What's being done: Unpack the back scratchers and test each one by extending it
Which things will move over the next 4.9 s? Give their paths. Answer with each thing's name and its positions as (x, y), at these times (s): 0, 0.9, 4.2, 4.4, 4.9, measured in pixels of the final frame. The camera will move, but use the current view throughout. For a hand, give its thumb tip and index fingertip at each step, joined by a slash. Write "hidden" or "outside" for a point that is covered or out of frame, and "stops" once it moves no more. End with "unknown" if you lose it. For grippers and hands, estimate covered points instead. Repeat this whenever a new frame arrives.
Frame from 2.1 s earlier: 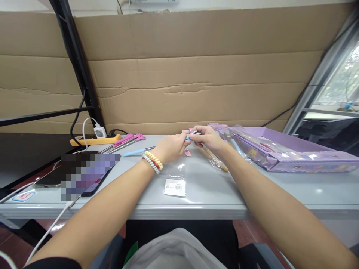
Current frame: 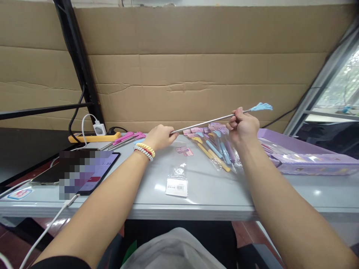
blue telescopic back scratcher: (209, 122) (218, 124) (196, 132) (196, 131) (203, 127)
blue handle grip: hidden (131, 138) (184, 136) (182, 136) (190, 136)
left hand: (177, 134)/(170, 139) (158, 135)/(157, 139) (178, 140)/(174, 143) (185, 139)/(178, 141) (190, 138)/(193, 140)
right hand: (238, 102)/(237, 113) (268, 114)/(270, 114) (221, 113)/(217, 126) (210, 114)/(211, 125) (199, 124)/(206, 127)

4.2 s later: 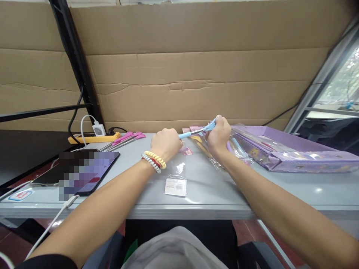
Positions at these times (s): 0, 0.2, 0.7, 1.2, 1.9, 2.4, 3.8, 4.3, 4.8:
blue telescopic back scratcher: (195, 132) (195, 130) (202, 126) (198, 126) (204, 126) (195, 122) (232, 118) (185, 131) (183, 131)
blue handle grip: (183, 136) (181, 136) (189, 136) (189, 137) (191, 137) (184, 136) (154, 121) (132, 129) (128, 134)
left hand: (177, 140)/(173, 143) (184, 138)/(177, 140) (189, 138)/(192, 140) (202, 140)/(195, 138) (209, 137)/(195, 147) (200, 149)/(186, 133) (153, 126)/(154, 128) (135, 133)/(129, 133) (126, 137)/(122, 136)
right hand: (219, 112)/(215, 125) (208, 114)/(210, 124) (197, 124)/(205, 126) (188, 118)/(201, 119) (200, 113)/(211, 117) (179, 122)/(182, 127) (225, 105)/(218, 119) (179, 122)/(178, 140) (175, 123)/(175, 141)

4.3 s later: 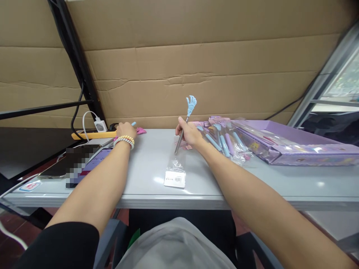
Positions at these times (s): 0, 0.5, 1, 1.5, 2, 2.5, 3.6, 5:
blue telescopic back scratcher: (185, 125) (183, 126) (188, 120) (192, 117) (184, 124) (194, 125) (187, 123) (136, 136)
blue handle grip: (133, 125) (129, 129) (123, 135) stops
left hand: (135, 129)/(130, 128) (127, 132)/(124, 132) (165, 124)/(161, 131) (183, 137)/(176, 143) (175, 135)/(171, 141) (186, 138)/(177, 147) (178, 135)/(183, 134) (143, 136)/(145, 134)
right hand: (178, 116)/(178, 135) (175, 117)/(175, 136) (181, 112)/(180, 132) (182, 111)/(182, 128) (211, 102)/(188, 118) (215, 98)/(195, 113) (201, 101)/(192, 115) (172, 137)/(171, 133)

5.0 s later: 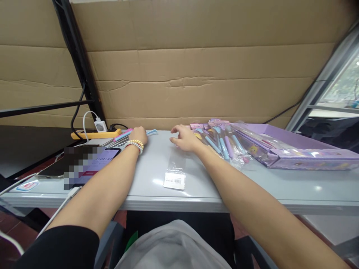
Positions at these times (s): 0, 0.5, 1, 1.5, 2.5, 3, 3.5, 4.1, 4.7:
left hand: (143, 137)/(144, 135) (143, 134)/(141, 134) (141, 134)/(138, 134) (154, 137)/(152, 137) (166, 143)/(161, 144) stops
right hand: (172, 139)/(171, 134) (171, 142)/(170, 140) (170, 145)/(170, 145) (176, 144)/(178, 145) (176, 155)/(180, 152) (186, 140)/(187, 140) (196, 140)/(195, 138) (202, 139)/(200, 136) (208, 132)/(211, 131)

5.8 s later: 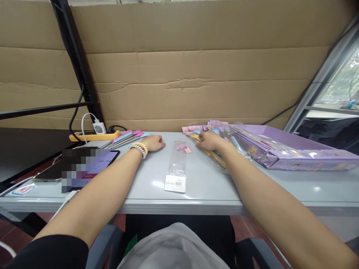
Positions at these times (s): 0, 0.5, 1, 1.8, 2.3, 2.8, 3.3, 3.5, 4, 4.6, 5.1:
blue back scratcher with matching handle: hidden hidden hidden (210, 138) (177, 130) (163, 122) (165, 125) (165, 123) (162, 122) stops
clear plastic sleeve with pink header: hidden hidden hidden (204, 134) (172, 124) (156, 119) (157, 123) (155, 120) (152, 119) stops
left hand: (165, 145)/(161, 146) (165, 145)/(161, 146) (165, 145)/(161, 145) (167, 144)/(161, 145) (190, 130)/(185, 139) (174, 124)/(174, 127) (179, 124)/(180, 132) (179, 124)/(179, 130) (174, 120)/(173, 127) (175, 121)/(172, 127) (173, 119)/(171, 126)
right hand: (198, 145)/(200, 140) (204, 141)/(201, 137) (204, 141)/(201, 137) (203, 133)/(202, 135) (186, 135)/(180, 134) (183, 129)/(183, 135) (185, 137)/(185, 135) (181, 136)/(184, 131) (191, 130)/(191, 131) (188, 136)/(187, 136) (184, 134)/(185, 137)

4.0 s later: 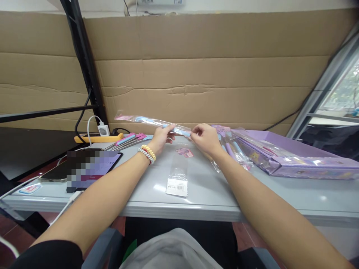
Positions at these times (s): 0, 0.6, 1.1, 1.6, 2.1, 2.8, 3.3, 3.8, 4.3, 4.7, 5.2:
blue back scratcher with matching handle: (165, 126) (164, 126) (164, 126) (169, 126) (173, 133) (173, 129) (174, 129) (174, 128) (175, 128) (174, 128) (184, 122)
clear plastic sleeve with pink header: (155, 123) (155, 123) (155, 122) (150, 122) (153, 122) (151, 123) (150, 124) (149, 122) (147, 124) (144, 122) (136, 121)
left hand: (177, 125)/(175, 131) (178, 125)/(174, 131) (175, 123)/(173, 130) (163, 117)/(162, 123) (176, 124)/(172, 131) (168, 118)/(169, 124) (165, 116)/(167, 122) (160, 115)/(167, 122) (151, 117)/(157, 122) (149, 117)/(153, 122) (136, 116)/(143, 118)
right hand: (193, 134)/(193, 135) (190, 140)/(189, 140) (186, 138)/(187, 141) (189, 135)/(191, 138) (186, 142)/(189, 146) (189, 137)/(185, 136) (190, 137)/(186, 137) (190, 134)/(190, 138) (190, 132)/(190, 137) (191, 133)/(192, 139) (198, 128)/(199, 135)

